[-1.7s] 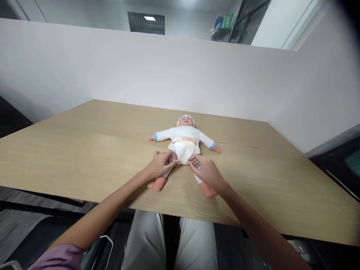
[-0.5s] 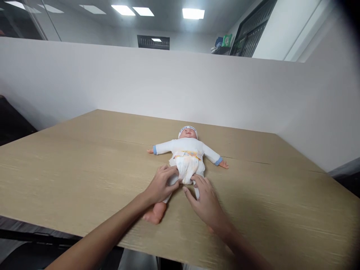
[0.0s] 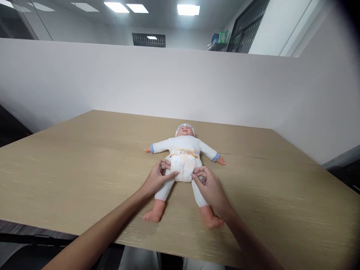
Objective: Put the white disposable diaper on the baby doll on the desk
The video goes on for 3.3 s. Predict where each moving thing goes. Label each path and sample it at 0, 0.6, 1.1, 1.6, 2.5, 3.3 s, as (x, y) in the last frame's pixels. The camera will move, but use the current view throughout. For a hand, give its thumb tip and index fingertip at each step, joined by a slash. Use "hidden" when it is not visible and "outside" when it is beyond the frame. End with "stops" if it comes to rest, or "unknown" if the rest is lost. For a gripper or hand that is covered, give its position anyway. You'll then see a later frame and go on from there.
baby doll in white outfit: (184, 149) (184, 149) (184, 149) (184, 149) (213, 257) outside
white disposable diaper: (183, 166) (183, 166) (183, 166) (184, 164) outside outside
left hand: (178, 172)/(171, 166) (176, 169)/(177, 171) (175, 171)/(175, 170) (167, 151)/(162, 143) outside outside
right hand: (193, 174)/(195, 175) (191, 175)/(191, 176) (193, 183)/(192, 176) (204, 155)/(207, 146) (233, 214)/(222, 193) outside

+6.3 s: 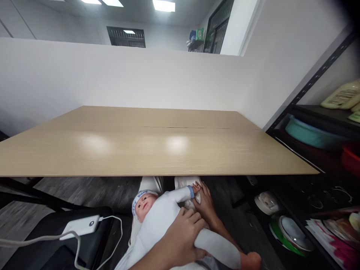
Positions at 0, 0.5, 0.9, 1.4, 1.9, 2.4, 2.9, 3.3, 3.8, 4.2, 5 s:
baby doll in white outfit: (162, 223) (162, 223) (163, 222) (163, 222) (162, 222) (161, 223) (161, 222) (161, 222) (177, 222) (183, 177) (179, 162)
left hand: (210, 262)/(203, 233) (210, 264)/(205, 232) (211, 266)/(205, 232) (208, 263)/(204, 231) (207, 263)/(205, 230) (209, 263)/(204, 233) (210, 262)/(205, 232) (207, 244)/(210, 231) unknown

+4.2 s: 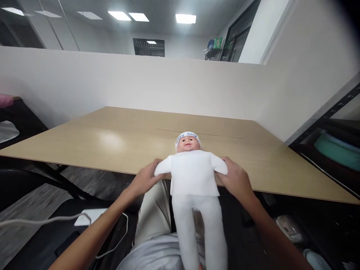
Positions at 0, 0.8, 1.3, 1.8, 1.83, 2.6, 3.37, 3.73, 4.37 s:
baby doll in white outfit: (194, 184) (190, 169) (186, 136) (187, 129) (188, 129) (188, 129) (187, 127) stops
white disposable diaper: (196, 190) (196, 190) (196, 190) (196, 190) (196, 190) (196, 190) (196, 190) (196, 190) (200, 217)
left hand: (167, 173)/(165, 165) (161, 158)/(162, 151) (168, 131)/(166, 128) (168, 127)/(165, 124) (168, 127)/(165, 124) (162, 123)/(162, 126) (157, 121)/(158, 124) (167, 166)/(166, 165) (200, 214)/(198, 217)
right hand: (217, 168)/(217, 165) (216, 166)/(212, 158) (204, 136)/(204, 135) (205, 131)/(206, 128) (205, 131)/(206, 128) (213, 131)/(211, 130) (218, 131)/(217, 129) (210, 179)/(207, 175) (206, 209)/(205, 209)

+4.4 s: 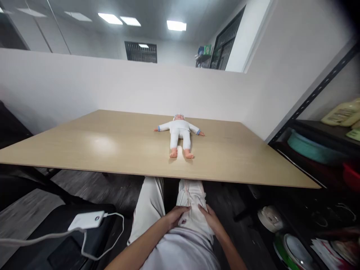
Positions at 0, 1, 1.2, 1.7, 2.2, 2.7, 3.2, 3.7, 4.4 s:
baby doll in white outfit: (180, 128) (180, 128) (180, 128) (180, 128) (180, 128) (180, 129) (179, 120) (180, 118) (179, 125)
white disposable diaper: (192, 210) (181, 186) (182, 186) (181, 191) (178, 174) (180, 172) (180, 156) (179, 151) (179, 143)
left hand: (193, 207)/(191, 212) (175, 197)/(178, 193) (176, 200)/(179, 197) (173, 200)/(175, 195) (167, 151)/(178, 140) (184, 149)/(189, 146) (187, 117)/(189, 112) (185, 114)/(186, 111) (174, 139)/(176, 133)
right hand: (198, 203)/(197, 204) (188, 195)/(191, 198) (195, 191)/(198, 185) (175, 171)/(173, 162) (175, 169)/(173, 160) (176, 171)/(173, 157) (174, 143)/(174, 137) unknown

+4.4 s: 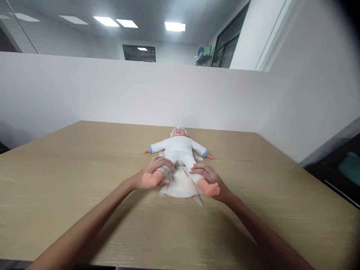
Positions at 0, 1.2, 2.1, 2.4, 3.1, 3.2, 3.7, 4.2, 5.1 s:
white disposable diaper: (181, 181) (181, 181) (180, 177) (181, 161) (180, 171) stops
left hand: (171, 184)/(175, 169) (156, 191)/(170, 178) (166, 180)/(169, 178) (170, 151)/(172, 150) (169, 155)/(169, 157) (167, 154)/(166, 155) (193, 161)/(191, 159) (194, 167)/(190, 159) (186, 165)/(186, 155)
right hand: (200, 180)/(190, 174) (202, 182)/(192, 182) (196, 180)/(189, 179) (192, 153)/(189, 154) (190, 156)/(189, 155) (194, 156)/(194, 154) (203, 171)/(206, 172) (207, 166)/(211, 172) (191, 176)/(186, 162)

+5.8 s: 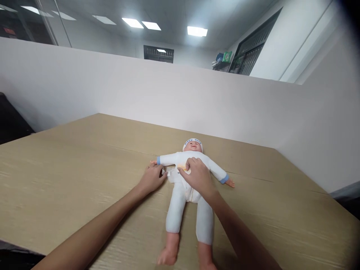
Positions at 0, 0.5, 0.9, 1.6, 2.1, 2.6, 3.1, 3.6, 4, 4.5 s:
left hand: (167, 173)/(164, 174) (168, 165)/(166, 170) (172, 165)/(169, 170) (182, 164)/(183, 172) (181, 171)/(179, 168) (181, 172)/(183, 166) (180, 171)/(180, 166) (187, 205)/(183, 202) (189, 198)/(183, 198) (187, 197)/(184, 197)
right hand: (182, 168)/(189, 171) (176, 174)/(176, 178) (169, 180)/(175, 180) (182, 168)/(188, 173) (188, 166)/(193, 172) (188, 167)/(193, 172) (192, 170)/(193, 169) (201, 207)/(201, 204) (196, 204)/(196, 204) (195, 208)/(196, 200)

